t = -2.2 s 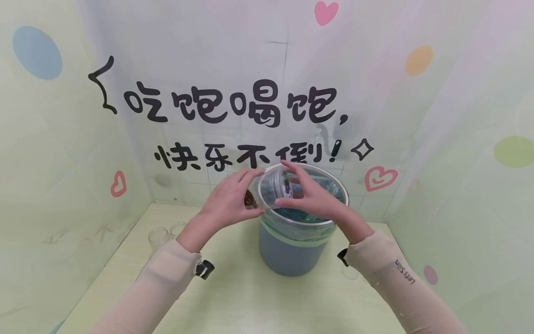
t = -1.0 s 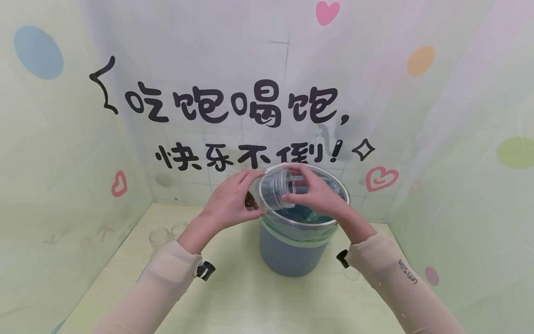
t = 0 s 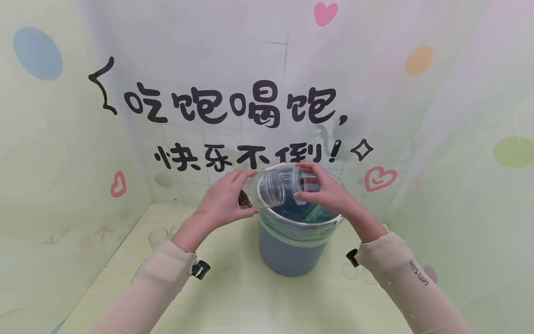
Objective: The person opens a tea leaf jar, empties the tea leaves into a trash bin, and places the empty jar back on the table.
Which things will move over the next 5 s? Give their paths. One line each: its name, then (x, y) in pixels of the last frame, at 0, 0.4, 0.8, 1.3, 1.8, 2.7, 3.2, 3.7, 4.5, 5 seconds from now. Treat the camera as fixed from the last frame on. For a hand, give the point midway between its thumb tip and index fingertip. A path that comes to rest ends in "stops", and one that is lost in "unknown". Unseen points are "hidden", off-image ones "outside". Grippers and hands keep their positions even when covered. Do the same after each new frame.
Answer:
round jar lid with purple and green label: (300, 185) (305, 185) (312, 184) (320, 183) (329, 182) (345, 184) (355, 185) (368, 189) (389, 229) (392, 259)
right hand: (288, 180) (294, 181) (301, 180) (309, 179) (319, 179) (336, 181) (345, 183) (358, 188) (380, 225) (382, 255)

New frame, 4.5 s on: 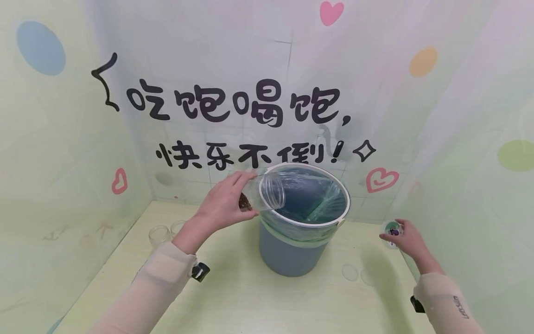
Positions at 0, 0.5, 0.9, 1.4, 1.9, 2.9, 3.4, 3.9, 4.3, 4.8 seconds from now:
round jar lid with purple and green label: (391, 231) (394, 261) (391, 269) (387, 278) (389, 287) (392, 291) stops
right hand: (382, 227) (382, 257) (382, 267) (378, 278) (379, 285) (380, 263) (371, 228) (353, 197) (337, 189) (331, 195)

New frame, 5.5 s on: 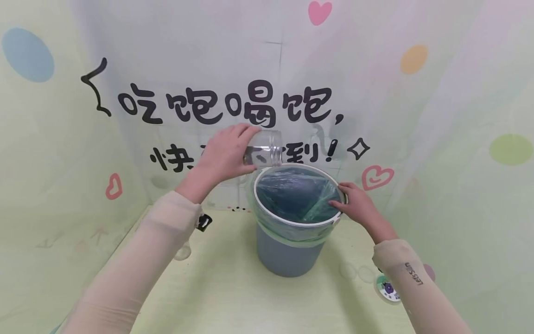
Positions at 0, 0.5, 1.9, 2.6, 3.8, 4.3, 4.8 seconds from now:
clear plastic tea jar: (259, 148) (270, 114) (276, 124) (278, 126) (286, 141) (286, 152) (286, 151)
left hand: (251, 147) (260, 115) (266, 118) (268, 120) (279, 133) (278, 147) (279, 144)

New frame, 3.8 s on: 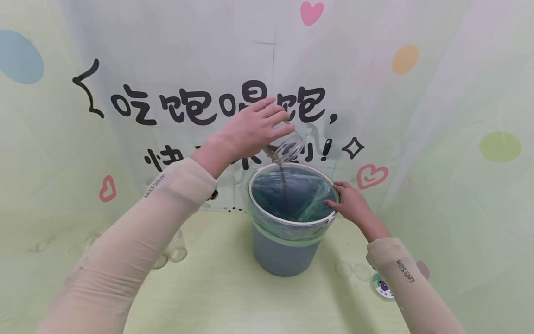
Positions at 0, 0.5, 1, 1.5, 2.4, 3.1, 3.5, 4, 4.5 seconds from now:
clear plastic tea jar: (279, 141) (280, 152) (280, 151) (274, 169) (273, 172) (272, 175) (277, 173) (263, 161) (238, 161)
left hand: (272, 134) (271, 148) (273, 144) (269, 154) (268, 166) (265, 171) (270, 165) (256, 161) (227, 162)

